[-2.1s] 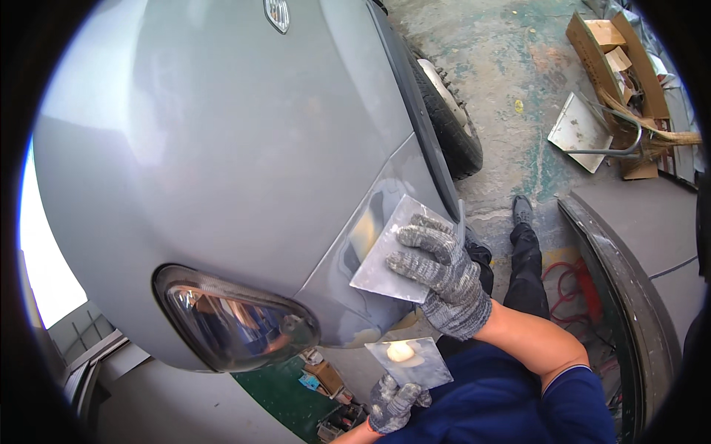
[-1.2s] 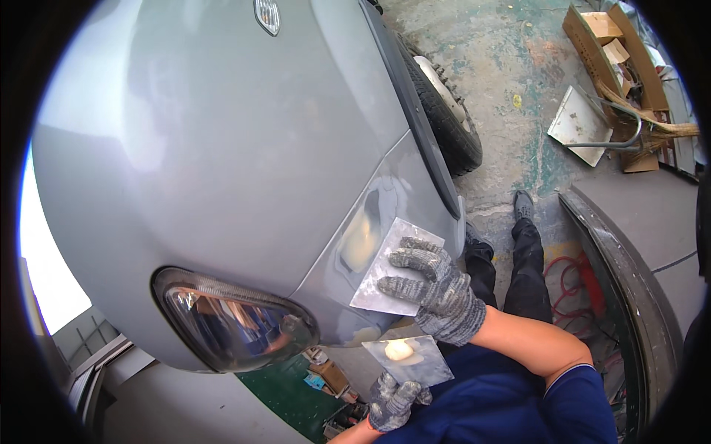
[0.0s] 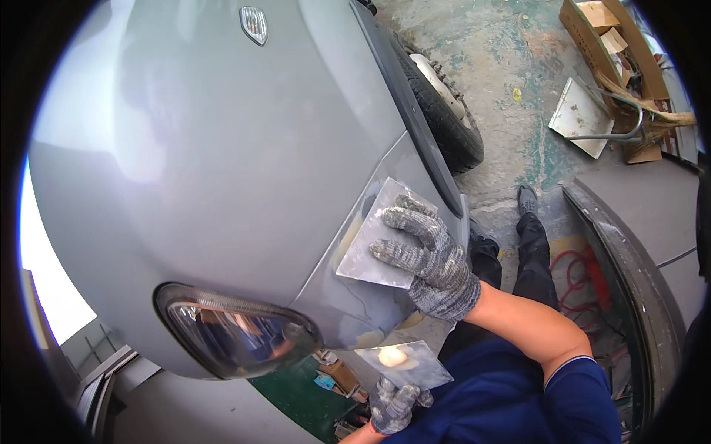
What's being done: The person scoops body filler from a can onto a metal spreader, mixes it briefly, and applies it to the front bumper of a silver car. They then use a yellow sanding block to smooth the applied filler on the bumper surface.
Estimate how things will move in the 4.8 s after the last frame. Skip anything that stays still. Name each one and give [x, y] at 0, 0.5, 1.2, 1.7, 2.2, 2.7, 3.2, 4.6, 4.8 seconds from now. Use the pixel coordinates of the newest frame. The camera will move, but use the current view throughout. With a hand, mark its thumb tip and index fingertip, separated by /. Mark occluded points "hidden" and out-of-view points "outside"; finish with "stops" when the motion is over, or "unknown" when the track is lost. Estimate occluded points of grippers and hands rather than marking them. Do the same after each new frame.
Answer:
wide metal spreader: [380, 235] [370, 233] [393, 254] [361, 241] [375, 265] [376, 238] [371, 249] [364, 240] [372, 253]
right hand: [404, 270]/[371, 252] [380, 261]/[359, 245] [406, 285]/[382, 264] [386, 271]/[355, 256] [386, 294]/[363, 277] [398, 277]/[370, 251] [390, 276]/[363, 261] [380, 270]/[356, 250] [382, 282]/[364, 266]

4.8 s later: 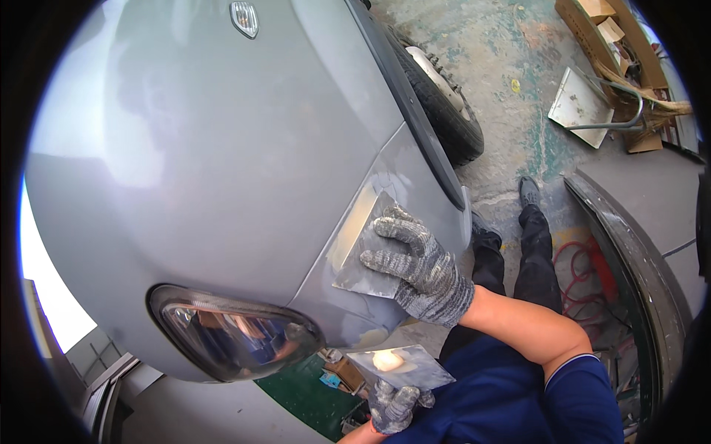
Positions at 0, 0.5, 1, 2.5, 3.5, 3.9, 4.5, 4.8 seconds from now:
wide metal spreader: [373, 249] [396, 273] [476, 309] [394, 231] [369, 232] [391, 264] [371, 228] [366, 228]
metal spreader with filler lump: [401, 367] [400, 368] [420, 329] [413, 357] [403, 356] stops
left hand: [409, 387]/[411, 369] [412, 391]/[408, 365] [426, 345]/[420, 326] [423, 385]/[425, 381] [412, 382]/[416, 373] [413, 383]/[418, 376] [410, 384]/[409, 365] [409, 384]/[410, 368]
right hand: [384, 278]/[365, 261] [405, 304]/[388, 287] [481, 324]/[458, 290] [414, 254]/[390, 242] [390, 256]/[363, 242] [404, 286]/[380, 275] [388, 257]/[363, 238] [382, 256]/[357, 236]

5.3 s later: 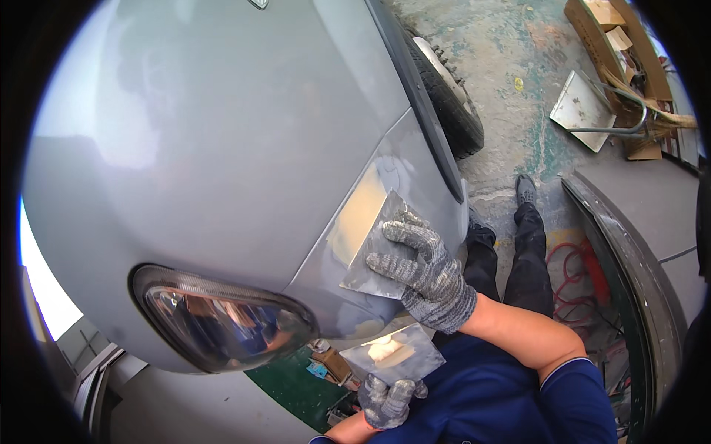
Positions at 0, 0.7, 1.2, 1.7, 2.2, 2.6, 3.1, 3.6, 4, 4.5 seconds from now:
wide metal spreader: [380, 249] [368, 215] [367, 233] [392, 262] [508, 281] [477, 295] [514, 268] [527, 246] [517, 263] [521, 298]
metal spreader with filler lump: [394, 355] [393, 357] [390, 357] [394, 360] [437, 323] [421, 335] [464, 326] [461, 340] [447, 347] [428, 361]
left hand: [409, 383]/[408, 371] [408, 389]/[404, 367] [409, 381]/[400, 369] [418, 387]/[415, 377] [441, 340]/[439, 326] [430, 345]/[431, 332] [453, 346]/[458, 337] [446, 363]/[451, 355] [430, 368]/[436, 360] [416, 384]/[424, 372]
right hand: [394, 276]/[369, 262] [392, 247]/[362, 225] [380, 263]/[357, 247] [400, 287]/[381, 275] [518, 290]/[502, 261] [496, 308]/[479, 286] [524, 276]/[516, 257] [543, 249]/[540, 228] [530, 268]/[532, 246] [532, 305]/[536, 281]

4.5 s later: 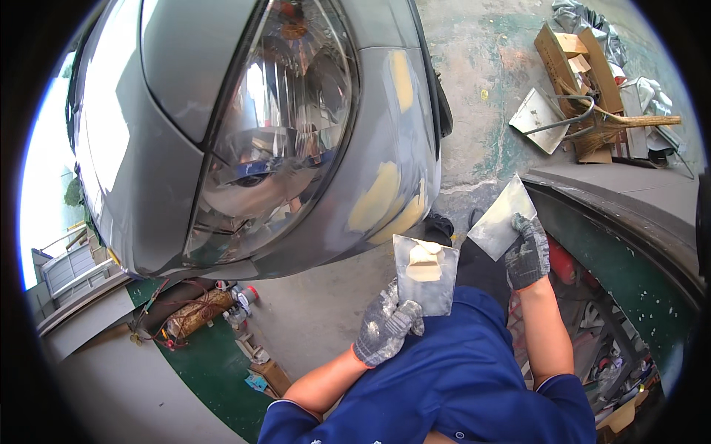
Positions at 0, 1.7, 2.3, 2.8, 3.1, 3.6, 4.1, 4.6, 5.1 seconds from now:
wide metal spreader: [503, 218] [371, 243] [455, 244] [507, 241] [518, 246] [515, 245] [387, 323] [251, 355] [231, 349]
metal spreader with filler lump: [425, 273] [346, 345] [342, 347] [372, 350] [384, 351] [395, 356] [403, 362] [270, 374] [245, 364]
yellow plastic spreader: hidden [114, 253] [114, 253] [114, 253] [114, 253] [114, 253] [114, 253] [114, 253] [120, 233]
left hand: [415, 303]/[419, 293] [361, 368]/[362, 355] [357, 370]/[360, 359] [385, 375]/[388, 359] [398, 377]/[399, 361] [411, 380]/[413, 369] [407, 388]/[408, 366] [284, 385]/[277, 375] [254, 372]/[249, 366]
right hand: [516, 220]/[515, 202] [397, 248]/[378, 236] [458, 247]/[455, 235] [516, 242]/[514, 223] [526, 247]/[524, 228] [530, 245]/[526, 224] [408, 342]/[393, 328] [165, 329]/[137, 313] [122, 232]/[107, 216]

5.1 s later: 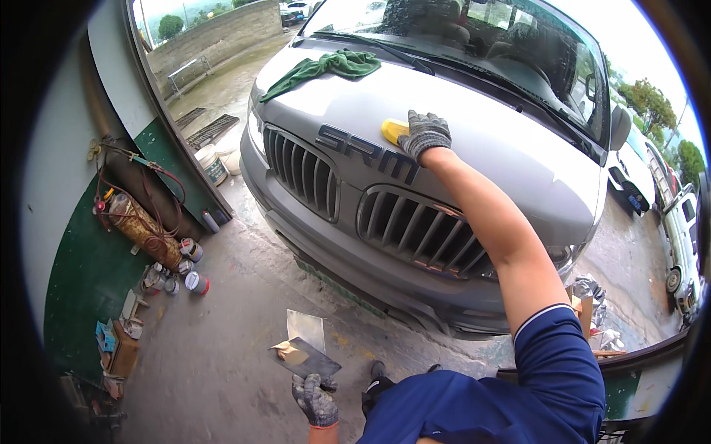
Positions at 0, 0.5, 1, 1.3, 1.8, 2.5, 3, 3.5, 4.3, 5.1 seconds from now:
wide metal spreader: [306, 329] [294, 293] [461, 276] [507, 285] [532, 354] [553, 381] [557, 383] [561, 380] stops
metal spreader with filler lump: [304, 359] [291, 320] [440, 303] [485, 313] [513, 370] [531, 412] [536, 417] [548, 405] [552, 400] [550, 399]
yellow plastic spreader: [396, 132] [460, 142] [435, 345] [486, 367] [558, 397] [579, 401] [587, 394] [595, 389] [573, 420] [568, 422]
left hand: [314, 375]/[307, 364] [302, 337]/[298, 332] [430, 322]/[434, 304] [479, 336]/[479, 310] [510, 390]/[512, 374] [530, 424]/[531, 411] [533, 431]/[535, 419] [545, 422]/[544, 408] [555, 417]/[546, 399] [553, 416]/[542, 405]
right hand: [402, 137]/[413, 115] [464, 148]/[463, 148] [424, 358]/[429, 338] [477, 380]/[484, 357] [564, 403]/[554, 395] [575, 412]/[574, 403] [593, 399]/[587, 385] [597, 397]/[591, 386] [569, 426]/[580, 411] [564, 426]/[578, 411]

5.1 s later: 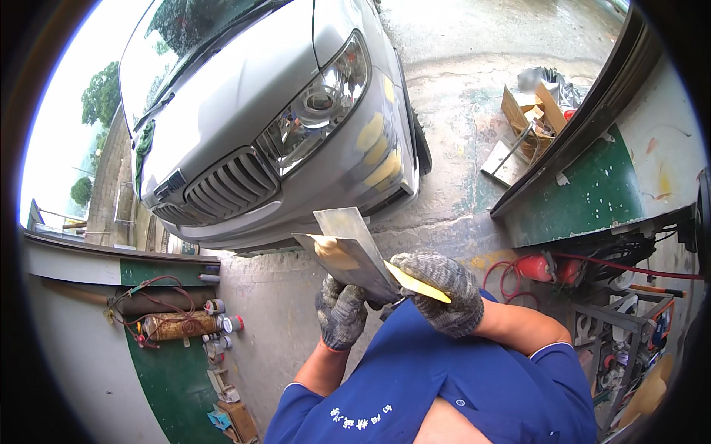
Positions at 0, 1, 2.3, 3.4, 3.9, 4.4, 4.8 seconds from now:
wide metal spreader: [345, 229] [358, 247] [339, 234] [369, 247] [417, 285] [361, 195] [344, 220]
metal spreader with filler lump: [344, 262] [357, 289] [339, 271] [348, 275] [394, 325] [353, 237] [386, 242]
yellow plastic spreader: [418, 283] [411, 308] [410, 293] [427, 286] [427, 257] [414, 290] [460, 222]
left hand: [355, 284]/[360, 269] [355, 301]/[353, 281] [350, 293]/[350, 278] [341, 305]/[350, 273] [361, 325]/[370, 306] [364, 267]/[358, 231] [386, 277]/[390, 273]
right hand: [407, 293]/[399, 266] [394, 306]/[374, 279] [405, 301]/[391, 273] [417, 289]/[423, 267] [411, 265]/[411, 244] [402, 263]/[382, 257] [463, 231]/[461, 210]

